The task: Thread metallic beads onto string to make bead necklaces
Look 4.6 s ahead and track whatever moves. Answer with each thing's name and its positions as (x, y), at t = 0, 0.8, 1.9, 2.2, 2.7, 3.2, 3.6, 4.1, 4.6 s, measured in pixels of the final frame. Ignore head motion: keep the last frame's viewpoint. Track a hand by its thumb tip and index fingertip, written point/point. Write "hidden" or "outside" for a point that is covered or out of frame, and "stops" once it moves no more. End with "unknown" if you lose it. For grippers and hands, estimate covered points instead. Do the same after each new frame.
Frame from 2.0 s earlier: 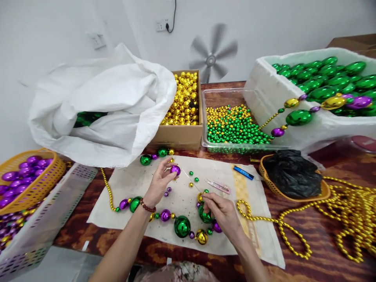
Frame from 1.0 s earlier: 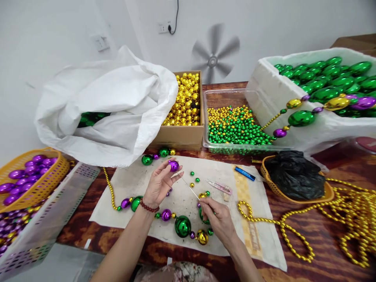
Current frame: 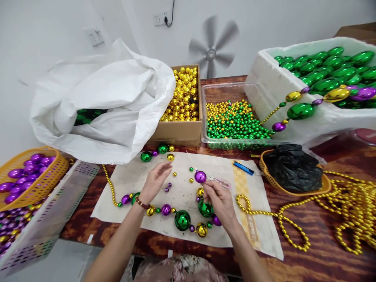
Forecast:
long beading needle: (196, 170) (196, 174) (185, 178) (185, 178) (190, 179) (186, 180) (215, 154) (241, 71) (162, 152)
partly strung bead necklace: (182, 220) (182, 220) (182, 220) (182, 220) (182, 220) (182, 220) (180, 224) (179, 227) (180, 234)
medium purple bead: (200, 177) (200, 180) (194, 185) (193, 186) (195, 183) (197, 187) (201, 192) (215, 192) (185, 207)
small gold bead: (175, 174) (176, 169) (171, 162) (171, 163) (188, 177) (190, 182) hidden hidden hidden
left hand: (174, 174)/(176, 168) (175, 169)/(176, 168) (170, 162)/(173, 160) (170, 162)/(174, 160) (184, 170)/(187, 171) (179, 174)/(185, 175) (187, 179)/(190, 174) (217, 219)/(222, 205) (193, 205)/(192, 201)
right hand: (204, 185)/(200, 187) (206, 188)/(202, 189) (202, 193)/(197, 195) (202, 194)/(197, 196) (201, 189)/(197, 190) (191, 187)/(187, 189) (211, 172)/(208, 177) (222, 153)/(215, 156) (183, 187)/(186, 185)

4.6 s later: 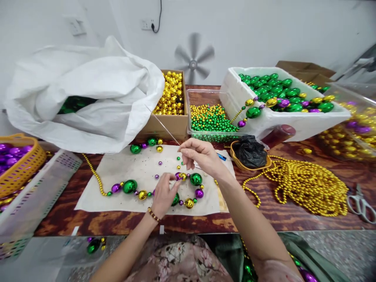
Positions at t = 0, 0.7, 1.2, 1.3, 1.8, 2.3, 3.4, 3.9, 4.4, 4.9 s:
long beading needle: (164, 128) (208, 68) (218, 64) (228, 58) (239, 55) (219, 40) (174, 165) (172, 176) (171, 176) (167, 163)
medium purple bead: (178, 176) (191, 180) hidden hidden hidden (187, 182) hidden (188, 180) (188, 180) hidden
large green bead: (136, 148) (136, 148) (136, 148) (136, 148) (136, 148) (136, 148) (156, 157) (155, 153) (157, 155) (168, 164)
left hand: (183, 181)/(181, 180) (190, 173)/(194, 176) (190, 180)/(194, 179) (190, 181)/(194, 179) (193, 186)/(198, 183) (187, 186)/(190, 176) (156, 155)/(154, 149) (150, 148)/(154, 145) (152, 151)/(155, 146) (165, 160)/(167, 153)
right hand: (180, 150)/(181, 154) (208, 122)/(208, 128) (219, 119)/(217, 125) (221, 118)/(219, 124) (230, 111)/(229, 115) (220, 111)/(220, 110) (182, 179)/(179, 180) (183, 189)/(178, 192) (180, 188)/(176, 191) (177, 178)/(172, 181)

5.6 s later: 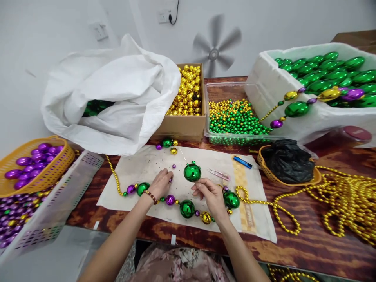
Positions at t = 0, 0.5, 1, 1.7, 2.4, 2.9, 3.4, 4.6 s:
long beading needle: (192, 169) (176, 176) (175, 176) (175, 178) (185, 162) (185, 169) (179, 174) (178, 161)
large green bead: (192, 172) (183, 184) (184, 186) (181, 188) (184, 190) stops
small purple bead: (170, 180) (164, 164) (163, 163) (173, 167) (176, 183) (178, 197) (178, 197) hidden
medium gold bead: (174, 151) (174, 151) (174, 151) (174, 151) (174, 151) (172, 152) (164, 150) (183, 169)
left hand: (168, 182)/(173, 180) (164, 164)/(167, 159) (162, 163)/(165, 159) (174, 167)/(177, 169) (174, 146)/(171, 154) (174, 151)/(172, 151) (161, 148)/(164, 145) (178, 164)/(182, 158)
right hand: (197, 183)/(195, 187) (193, 193)/(190, 195) (193, 193)/(190, 196) (193, 189)/(188, 191) (187, 179)/(185, 185) (189, 182)/(188, 187) (187, 189)/(185, 194) (188, 178)/(185, 182)

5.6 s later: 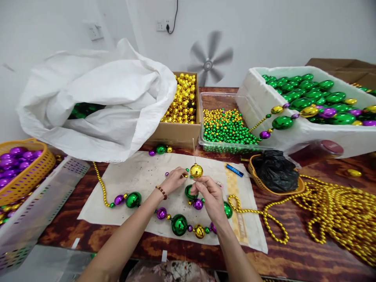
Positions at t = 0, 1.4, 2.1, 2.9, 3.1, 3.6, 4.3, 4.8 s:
long beading needle: (194, 155) (175, 173) (169, 179) (177, 172) (179, 170) (169, 176) (167, 173) (176, 175)
medium gold bead: (196, 172) (181, 184) (175, 188) (181, 182) (182, 180) (176, 187) (175, 184) (181, 182)
small green bead: (187, 170) (163, 160) (156, 163) (177, 173) (179, 171) (170, 179) (170, 176) (176, 175)
medium purple bead: (152, 153) (152, 153) (152, 153) (152, 151) (148, 153) (155, 158) (160, 160) (171, 168)
small gold bead: (184, 175) (175, 168) (175, 168) (175, 168) (175, 168) (175, 168) (175, 168) (171, 164)
left hand: (185, 178)/(189, 177) (163, 159)/(166, 157) (156, 162)/(159, 159) (155, 154)/(156, 150) (153, 156)/(153, 152) (153, 156)/(156, 154) (159, 160)/(161, 154) (166, 162)/(171, 156)
right hand: (197, 182)/(195, 182) (185, 193)/(181, 196) (181, 196)/(177, 198) (185, 187)/(183, 192) (186, 188)/(183, 192) (181, 193)/(179, 197) (180, 191)/(178, 196) (185, 185)/(184, 191)

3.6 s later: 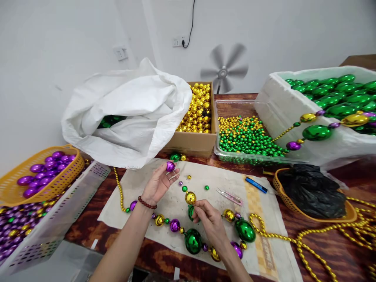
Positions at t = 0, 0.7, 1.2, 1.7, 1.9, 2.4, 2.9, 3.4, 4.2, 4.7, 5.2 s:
long beading needle: (183, 186) (182, 182) (190, 185) (197, 182) (192, 183) (185, 187) (183, 185) (177, 177) (185, 173) (207, 156) (199, 157)
medium gold bead: (190, 198) (189, 195) (196, 194) (201, 192) (197, 192) (191, 197) (189, 193) (180, 183) (179, 193) (178, 199) (177, 199)
small green bead: (184, 189) (184, 186) (191, 185) (198, 183) (192, 184) (185, 188) (183, 185) (176, 176) hidden hidden hidden
medium purple bead: (170, 167) (175, 170) (186, 179) (194, 174) (188, 176) (180, 181) (177, 178) (174, 169) hidden hidden (179, 191)
small gold bead: (189, 177) (189, 177) (186, 173) (182, 168) (180, 166) (170, 167) (172, 170) (171, 160) hidden hidden hidden
left hand: (168, 165)/(171, 163) (175, 170)/(176, 163) (181, 171)/(186, 166) (190, 175)/(193, 174) (181, 166)/(183, 166) (170, 165)/(171, 164) (171, 168)/(173, 167) (171, 156)/(173, 156) (186, 175)/(186, 169) (186, 182)/(189, 183) (185, 182)/(186, 185)
right hand: (196, 206)/(193, 210) (195, 203)/(192, 209) (200, 198)/(199, 204) (205, 198)/(203, 203) (202, 198)/(201, 205) (197, 201)/(196, 209) (192, 197)/(193, 201) (184, 191)/(183, 193) (186, 170)/(185, 172) (205, 152)/(204, 158) (190, 168)/(191, 171)

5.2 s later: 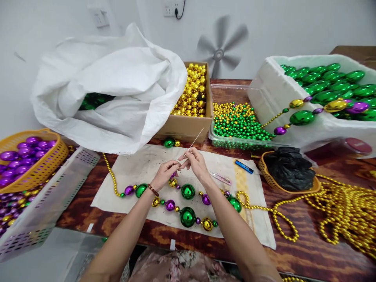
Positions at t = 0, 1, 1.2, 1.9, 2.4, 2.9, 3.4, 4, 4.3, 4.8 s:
long beading needle: (194, 141) (185, 145) (185, 145) (185, 147) (184, 143) (140, 132) (131, 125) (144, 137) (142, 136) (154, 140)
partly strung bead necklace: (187, 217) (187, 216) (188, 217) (188, 217) (186, 217) (179, 223) (175, 232) (183, 222) (186, 219) (184, 213)
medium gold bead: (173, 182) (173, 182) (175, 183) (173, 182) (178, 182) (181, 181) (175, 187) (176, 177) (176, 177) hidden
medium purple bead: (175, 174) (175, 175) (174, 175) (173, 175) (176, 175) (179, 174) (172, 182) (166, 176) (166, 180) (166, 180)
left hand: (180, 166)/(181, 169) (175, 167)/(176, 165) (175, 168)/(177, 165) (174, 163)/(171, 164) (163, 163)/(159, 164) (175, 172)/(181, 169) (165, 175)/(172, 175) (164, 174)/(165, 172) (180, 193)/(185, 189) (187, 196)/(196, 185)
right hand: (185, 152)/(185, 155) (177, 161)/(180, 162) (174, 161)/(178, 163) (175, 162)/(178, 162) (174, 157)/(177, 160) (156, 148)/(159, 153) (146, 134)/(145, 141) (154, 147)/(153, 151) (154, 148)/(153, 153) unknown

